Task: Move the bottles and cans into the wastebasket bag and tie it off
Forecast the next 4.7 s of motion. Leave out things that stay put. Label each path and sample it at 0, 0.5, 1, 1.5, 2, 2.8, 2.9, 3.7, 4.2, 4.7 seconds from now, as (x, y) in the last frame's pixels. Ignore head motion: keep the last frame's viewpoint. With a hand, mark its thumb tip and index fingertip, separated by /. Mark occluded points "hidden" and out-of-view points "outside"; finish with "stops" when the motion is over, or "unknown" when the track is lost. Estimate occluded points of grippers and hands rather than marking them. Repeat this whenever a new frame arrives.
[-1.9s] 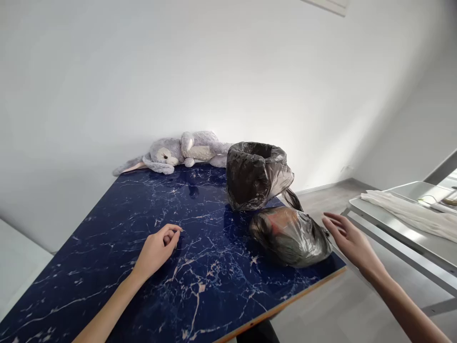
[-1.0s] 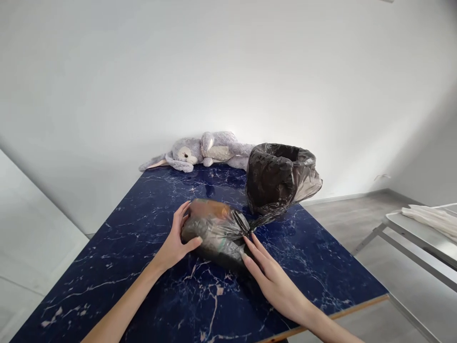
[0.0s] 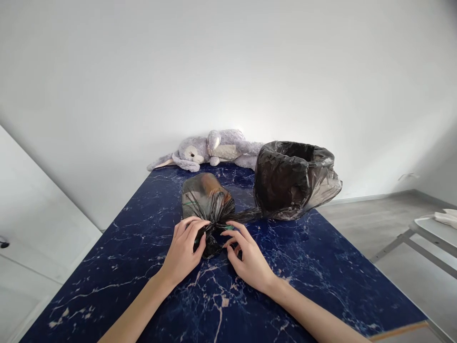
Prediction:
loose black plastic bag: (208, 210) (209, 210) (209, 212) (206, 207) (200, 209) (198, 207) (197, 207) (201, 209) (196, 225) (197, 228)
left hand: (204, 234)/(210, 224) (203, 234)/(208, 228) (205, 233)/(206, 229) (188, 219)/(183, 216) (162, 214)/(155, 211) (189, 233)/(201, 235) (188, 232)/(199, 232) (184, 222)/(186, 220) (156, 211)/(161, 206) (176, 236)/(180, 242)
right hand: (231, 248)/(220, 238) (230, 251)/(221, 235) (226, 256)/(213, 245) (228, 251)/(214, 234) (234, 244)/(222, 229) (224, 257)/(219, 233) (222, 258)/(215, 245) (222, 262)/(209, 249) (221, 269)/(214, 269) (226, 252)/(226, 249)

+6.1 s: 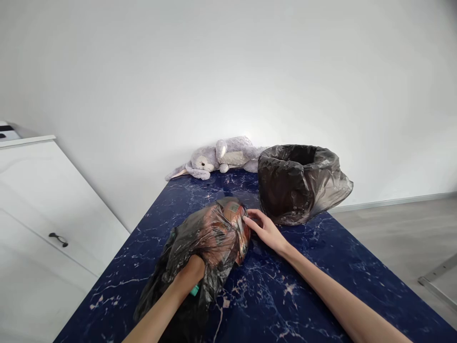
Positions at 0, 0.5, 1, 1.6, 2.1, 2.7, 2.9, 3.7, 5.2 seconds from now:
loose black plastic bag: (200, 255) (202, 255) (211, 256) (206, 262) (206, 268) (206, 268) (206, 268) (210, 260) (211, 270)
orange soda can: hidden hidden (203, 239) (115, 271) (103, 271) (108, 262) (112, 262) stops
right hand: (245, 219)/(244, 215) (250, 215)/(251, 224) (262, 208)/(262, 217) (262, 210)/(263, 217) stops

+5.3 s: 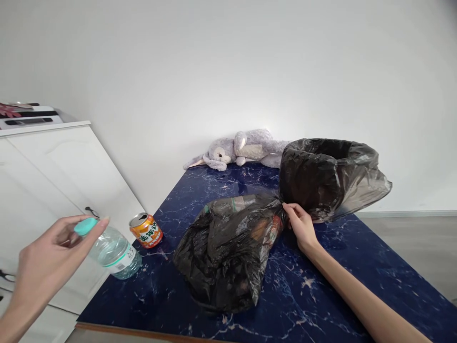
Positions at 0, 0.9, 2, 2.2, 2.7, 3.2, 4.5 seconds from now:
loose black plastic bag: (227, 251) (226, 250) (224, 246) (227, 246) (233, 230) (234, 230) (235, 235)
clear bottle with teal cap: (113, 252) (132, 234) (135, 231) stops
clear bottle with teal cap: (230, 205) (230, 205) (230, 205) (230, 205) (230, 205) (230, 205) (190, 238)
left hand: (100, 230)/(98, 226) (126, 213)/(115, 215) unknown
right hand: (283, 203)/(283, 211) (282, 203)/(283, 212) (244, 248)/(241, 242) (250, 234)/(253, 237) (253, 230)/(253, 232) (259, 222)/(259, 227) (253, 228)/(255, 216)

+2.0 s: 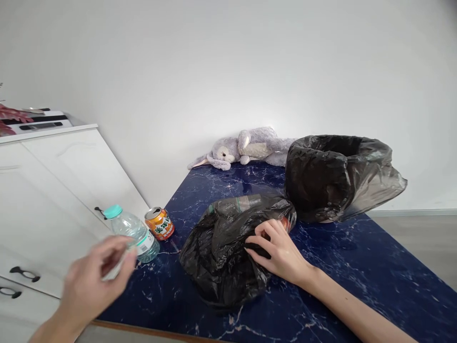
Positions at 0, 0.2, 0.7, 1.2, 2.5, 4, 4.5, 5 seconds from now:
loose black plastic bag: (230, 246) (233, 246) (239, 230) (239, 230) (240, 235) (232, 238) stops
clear bottle with teal cap: (236, 204) (236, 204) (236, 204) (236, 204) (196, 238) (121, 254) (129, 244) (129, 242)
right hand: (250, 248)/(247, 242) (256, 234)/(259, 237) (259, 230)/(259, 232) (265, 222)/(265, 227) (259, 228)/(261, 215) (259, 230)/(261, 217) (259, 230)/(261, 217) (270, 219)/(270, 212)

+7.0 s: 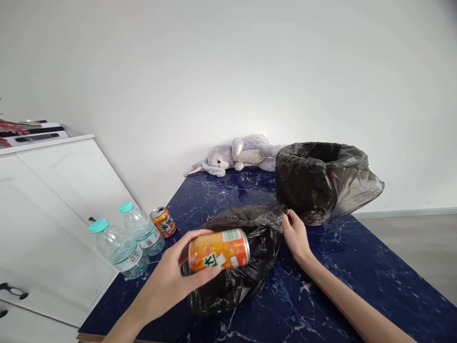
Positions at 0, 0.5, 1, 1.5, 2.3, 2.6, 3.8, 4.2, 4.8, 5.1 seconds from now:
loose black plastic bag: (241, 255) (238, 262) (240, 263) (237, 262) (240, 253) (239, 253) (244, 262) (234, 275) (242, 298) (246, 309)
orange soda can: (218, 252) (142, 272) (154, 262) (155, 259) (151, 256) stops
left hand: (218, 267)/(212, 235) (140, 276)/(130, 257) (157, 257)/(148, 249) (159, 254)/(154, 237) (235, 294)/(252, 273) (221, 236)/(227, 226) (230, 236)/(229, 211) (195, 266)/(199, 251) unknown
right hand: (280, 212)/(281, 221) (280, 216)/(283, 223) (278, 218)/(281, 223) (276, 218)/(280, 224) (268, 220)/(273, 227) (273, 218)/(274, 221) (269, 236)/(267, 240) (266, 254)/(259, 249) (298, 271)/(294, 277) (267, 280)/(265, 273)

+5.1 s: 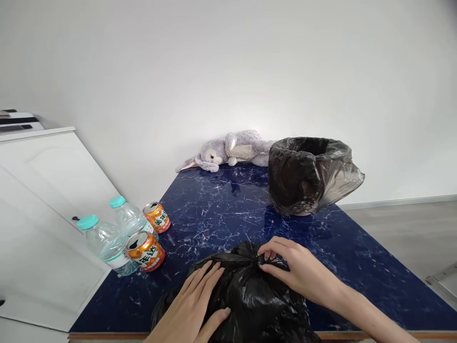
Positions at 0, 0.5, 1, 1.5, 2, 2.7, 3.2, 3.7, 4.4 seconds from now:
loose black plastic bag: (243, 295) (261, 273) (258, 274) (236, 279) (231, 280) (231, 274) (232, 273) (230, 271) (236, 253)
left hand: (219, 310)/(227, 269) (206, 282)/(191, 236) (183, 273)/(186, 264) (202, 283)/(206, 250) (230, 294)/(232, 263) (211, 257)/(213, 236) outside/(272, 323) (177, 284)/(183, 271) (222, 235)/(229, 217)
right hand: (262, 267)/(260, 261) (280, 201)/(282, 208) (297, 170)/(299, 171) (264, 200)/(264, 187) (250, 246)/(249, 230) (245, 232)/(244, 217) (255, 234)/(257, 218) (289, 305)/(271, 263) (285, 250)/(281, 237)

